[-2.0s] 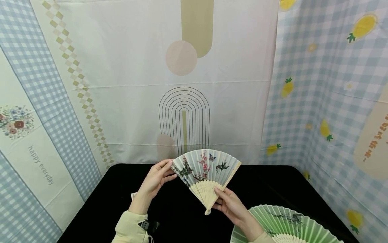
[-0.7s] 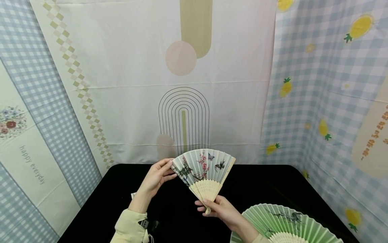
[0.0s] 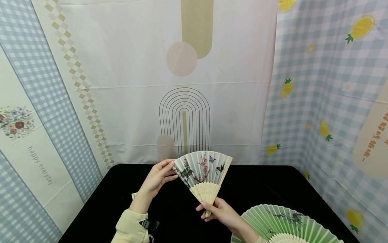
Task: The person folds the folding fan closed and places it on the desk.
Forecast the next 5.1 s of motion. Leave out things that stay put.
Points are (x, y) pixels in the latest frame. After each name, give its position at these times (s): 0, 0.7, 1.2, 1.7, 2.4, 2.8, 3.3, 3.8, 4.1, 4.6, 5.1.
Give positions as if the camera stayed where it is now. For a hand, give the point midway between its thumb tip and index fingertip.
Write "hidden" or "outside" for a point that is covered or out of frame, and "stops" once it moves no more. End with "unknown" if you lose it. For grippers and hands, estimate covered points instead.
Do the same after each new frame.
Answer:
white folding fan with blossoms and butterflies: (204, 179) (202, 181) (201, 183) (199, 185) (195, 183) (195, 183) (194, 184) (195, 185) (193, 190) stops

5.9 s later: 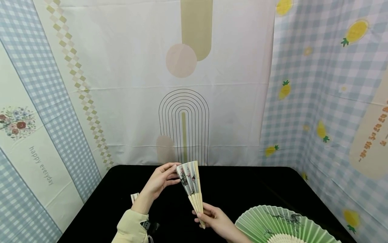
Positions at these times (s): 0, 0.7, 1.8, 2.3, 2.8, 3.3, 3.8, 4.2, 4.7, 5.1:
white folding fan with blossoms and butterflies: (192, 191) (192, 191) (192, 194) (192, 194) (192, 195) (191, 197) (192, 194) (192, 188) (194, 174) (194, 168)
left hand: (180, 165) (181, 165) (183, 166) (184, 166) (183, 167) (183, 168) (184, 166) (187, 158) (193, 153) (194, 152)
right hand: (197, 206) (198, 206) (197, 207) (197, 208) (196, 208) (195, 212) (195, 211) (194, 207) (194, 190) (196, 183)

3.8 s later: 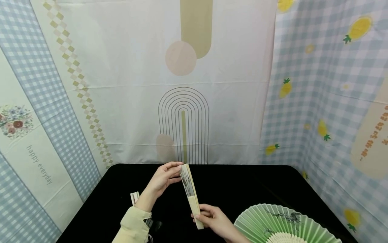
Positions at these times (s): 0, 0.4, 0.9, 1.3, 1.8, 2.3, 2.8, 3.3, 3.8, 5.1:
white folding fan with blossoms and butterflies: (192, 194) (192, 187) (194, 173) (194, 167) (193, 174) (192, 181) (190, 185) stops
left hand: (184, 165) (187, 157) (192, 152) (194, 151) (193, 162) (192, 170) (190, 175) (187, 175) stops
right hand: (195, 211) (194, 206) (194, 190) (196, 182) (195, 188) (194, 192) (193, 196) stops

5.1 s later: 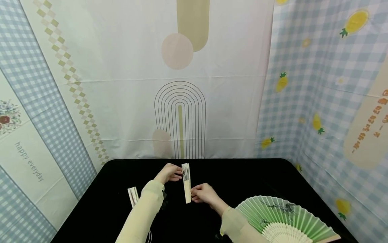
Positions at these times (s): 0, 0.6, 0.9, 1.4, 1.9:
left hand: (183, 169) (183, 166) (189, 166) (205, 170) (224, 186)
right hand: (193, 192) (201, 186) (214, 182) (245, 178) (268, 185)

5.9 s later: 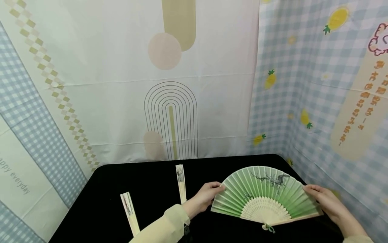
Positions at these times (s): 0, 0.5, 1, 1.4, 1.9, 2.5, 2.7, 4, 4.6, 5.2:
green folding fan with branch print: (264, 194) (257, 178) (256, 161) (255, 154) (253, 143) (246, 138) (244, 138) (245, 135) (246, 133) (242, 136)
left hand: (227, 187) (220, 168) (214, 150) (212, 142) (206, 135) (199, 132) (198, 132) (196, 133) (190, 138) (186, 145)

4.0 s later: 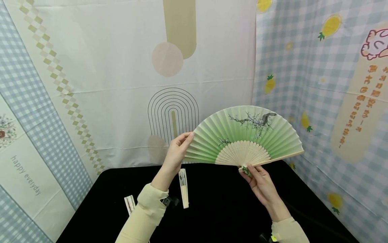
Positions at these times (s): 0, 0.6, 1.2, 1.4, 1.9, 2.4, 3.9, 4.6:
green folding fan with branch print: (244, 137) (245, 135) (240, 138) (238, 139) (236, 142) (233, 143) (231, 148) (228, 151)
left hand: (196, 135) (190, 141) (187, 147) (184, 147) (183, 147) stops
right hand: (249, 164) (250, 161) (246, 164) (244, 166) (241, 167) (238, 168) (234, 174) (231, 178)

